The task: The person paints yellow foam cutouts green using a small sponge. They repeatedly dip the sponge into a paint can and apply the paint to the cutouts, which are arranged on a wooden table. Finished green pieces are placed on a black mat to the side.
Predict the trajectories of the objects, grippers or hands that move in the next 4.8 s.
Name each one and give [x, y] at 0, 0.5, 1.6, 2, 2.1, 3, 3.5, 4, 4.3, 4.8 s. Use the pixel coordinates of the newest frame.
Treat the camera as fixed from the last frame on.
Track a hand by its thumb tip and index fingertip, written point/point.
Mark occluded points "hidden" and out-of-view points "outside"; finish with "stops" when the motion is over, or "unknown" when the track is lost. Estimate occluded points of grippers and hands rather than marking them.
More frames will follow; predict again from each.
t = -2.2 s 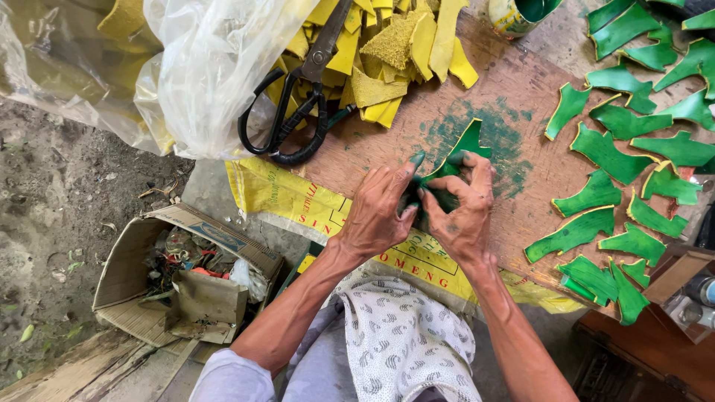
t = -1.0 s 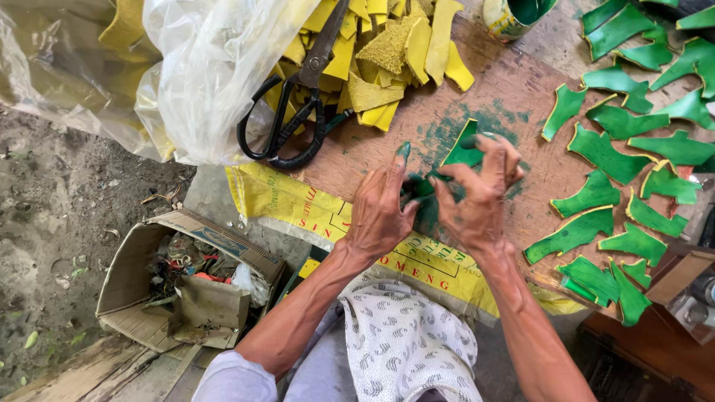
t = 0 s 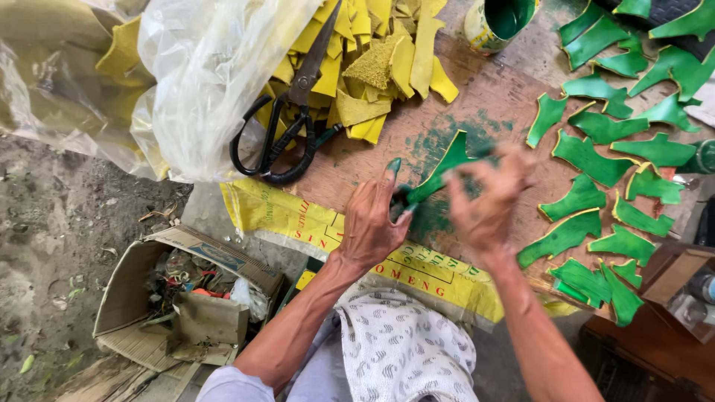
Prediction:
small green-stained sponge: [468, 184] [506, 148] [501, 144] [546, 126] [558, 145] [535, 191] [541, 191] [535, 189] [535, 187] [530, 183]
long tapered green foam cutout: [450, 165] [453, 171] [455, 179] [455, 179] [456, 180] [567, 79] [552, 65] [552, 62] stops
left hand: [409, 212]/[396, 169] [407, 215]/[396, 172] [401, 218]/[394, 175] [400, 218]/[393, 175] [405, 224]/[400, 178] [566, 112]/[579, 61] [572, 107]/[571, 58] [573, 113]/[571, 65] [578, 76]/[572, 60] outside
right hand: [447, 173]/[458, 174] [482, 156]/[491, 156] [484, 153]/[496, 153] [530, 137]/[544, 133] [539, 153]/[556, 146] [529, 185]/[535, 181] [537, 187]/[546, 185] [531, 187]/[540, 184] [531, 186]/[540, 183] [527, 184]/[538, 179]

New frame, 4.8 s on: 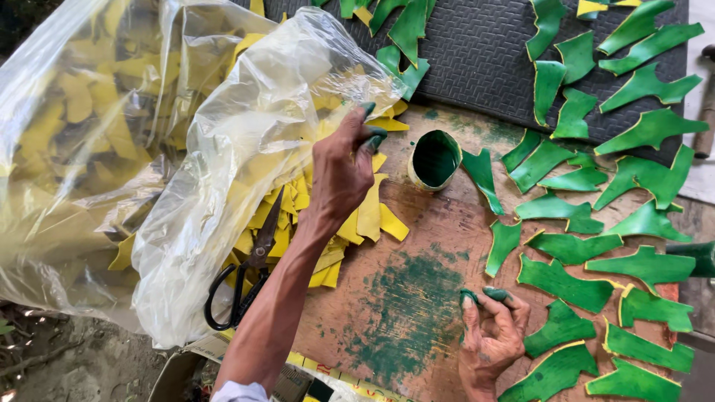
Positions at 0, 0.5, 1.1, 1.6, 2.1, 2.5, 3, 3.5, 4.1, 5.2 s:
small green-stained sponge: [470, 299] [469, 304] [465, 300] [459, 300] [399, 317] [390, 306] [394, 298] [389, 298] [410, 304] [429, 290]
triangular green foam cutout: [409, 27] [409, 27] [390, 11] [378, 289] [376, 298] [368, 293] [367, 291] [367, 291] [367, 300] [373, 299]
left hand: [372, 139]/[369, 101] [409, 72]/[398, 39] [370, 34]/[361, 16] [356, 313]/[345, 287] [362, 331]/[347, 313] [362, 330]/[341, 308] [364, 327]/[344, 306] [364, 328]/[347, 314] [362, 335]/[349, 320] [366, 337]/[352, 339]
right hand: [468, 300]/[477, 294] [469, 305]/[477, 299] [465, 301]/[474, 295] [455, 297]/[463, 293] [387, 314]/[389, 303] [377, 306]/[379, 297] [379, 299]/[384, 292] [377, 285]/[382, 281] [390, 295]/[398, 290] [401, 290]/[412, 291]

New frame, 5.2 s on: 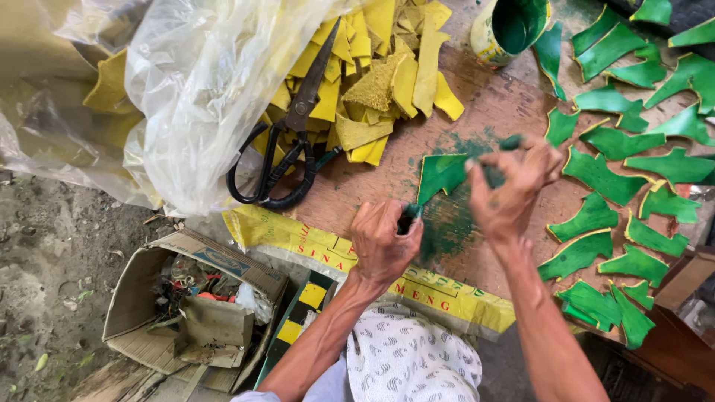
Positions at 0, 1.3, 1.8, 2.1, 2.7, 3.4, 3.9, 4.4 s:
small green-stained sponge: [489, 174] [474, 159] [457, 205] [442, 203] [457, 169] [529, 174] [520, 173] [528, 192]
triangular green foam cutout: [440, 173] [438, 177] [442, 174] [440, 173] [434, 179] [451, 180] [455, 179] outside
left hand: [417, 217]/[406, 216] [417, 220]/[404, 225] [414, 218]/[406, 215] [415, 216]/[405, 220] [417, 219]/[404, 227] [420, 222]/[406, 230] [421, 224]/[407, 231] outside
right hand: [454, 173]/[467, 175] [441, 165]/[452, 163] [443, 204]/[448, 191] [434, 191]/[439, 183] [448, 159]/[461, 155] [513, 176]/[526, 178] [507, 176]/[517, 178] [522, 182]/[535, 181]

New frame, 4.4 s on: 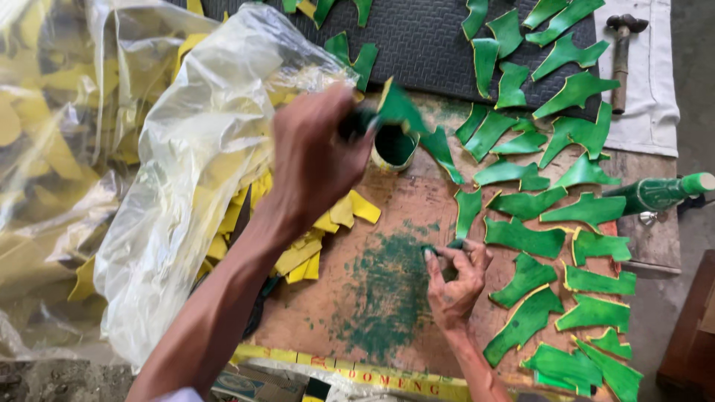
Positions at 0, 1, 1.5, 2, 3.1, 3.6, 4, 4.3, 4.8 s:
small green-stained sponge: [437, 259] [445, 245] [441, 243] [445, 239] [377, 285] [387, 280] [377, 283] [373, 280] [362, 294]
triangular green foam cutout: [399, 108] [445, 84] stops
V-shaped green foam cutout: [356, 63] [356, 63] outside [364, 273] [337, 272] stops
left hand: [371, 127]/[351, 127] [354, 23]/[368, 11] outside [343, 249]/[343, 234] [337, 308]/[320, 284] stops
right hand: [429, 252]/[440, 248] [436, 245]/[448, 240] [433, 241]/[443, 237] [432, 231]/[441, 229] [362, 284]/[366, 278] [368, 284]/[376, 282] [362, 281]/[366, 276] [357, 289]/[363, 285] [356, 288]/[360, 283]

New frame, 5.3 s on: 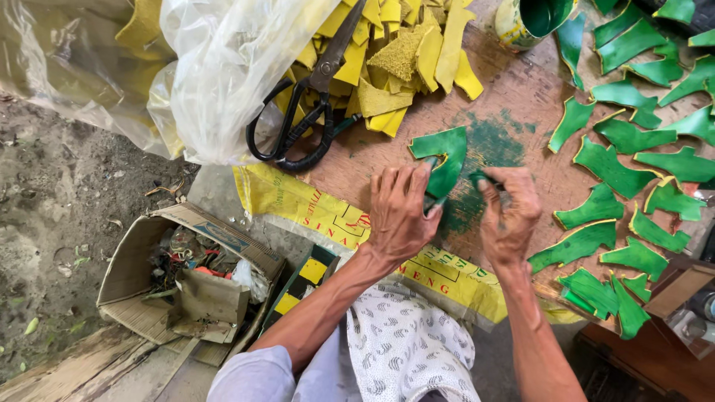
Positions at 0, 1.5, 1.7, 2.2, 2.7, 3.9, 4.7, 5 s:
small green-stained sponge: [480, 180] [451, 213] [497, 181] [484, 186] [466, 185] [462, 173] [481, 192] [449, 202]
V-shaped green foam cutout: [449, 150] [452, 173] [454, 173] [450, 175] [444, 170] [442, 168] [455, 172] [454, 174]
left hand: [438, 207]/[428, 161] [421, 218]/[419, 174] [421, 219]/[418, 169] [420, 219]/[413, 166] [419, 219]/[411, 163] [422, 220]/[414, 167] [404, 196]/[408, 160] [416, 201]/[416, 167]
right hand: [481, 179]/[487, 172] [440, 205]/[451, 200] [465, 178]/[477, 178] [459, 182]/[472, 183] [440, 184]/[452, 181] [451, 163]/[464, 162] [463, 183]/[476, 178] [436, 197]/[446, 189]

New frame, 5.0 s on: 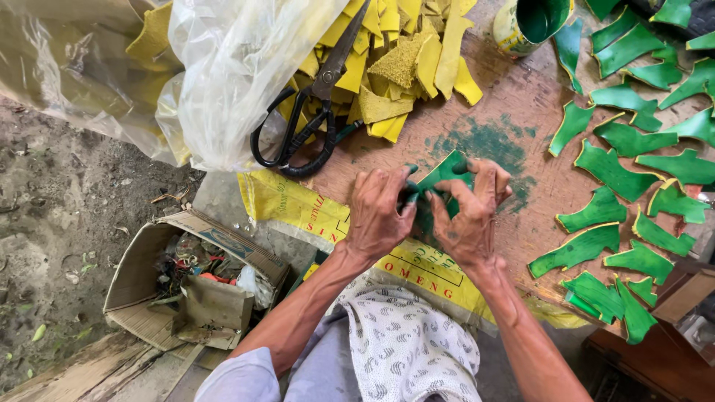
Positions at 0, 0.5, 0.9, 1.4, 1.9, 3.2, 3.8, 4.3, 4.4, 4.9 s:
small green-stained sponge: [445, 200] [440, 196] [458, 179] [491, 182] [441, 214] [512, 143] [523, 184] [526, 184] [525, 181] [504, 189]
V-shaped green foam cutout: [448, 172] [448, 165] [447, 168] [453, 173] [454, 173] [456, 173] outside outside outside outside
left hand: [411, 200]/[410, 166] [415, 200]/[410, 178] [416, 202]/[408, 185] [402, 196]/[411, 169] [405, 192]/[419, 155] [425, 206]/[416, 165] [535, 35]/outside outside outside outside
right hand: [432, 196]/[441, 188] [435, 183]/[445, 179] [439, 173]/[448, 172] [464, 177]/[476, 175] [439, 200]/[450, 193] [484, 156]/[496, 152] [512, 178]/[525, 175] [519, 181]/[532, 180] [519, 178]/[531, 177] [499, 187]/[512, 184]

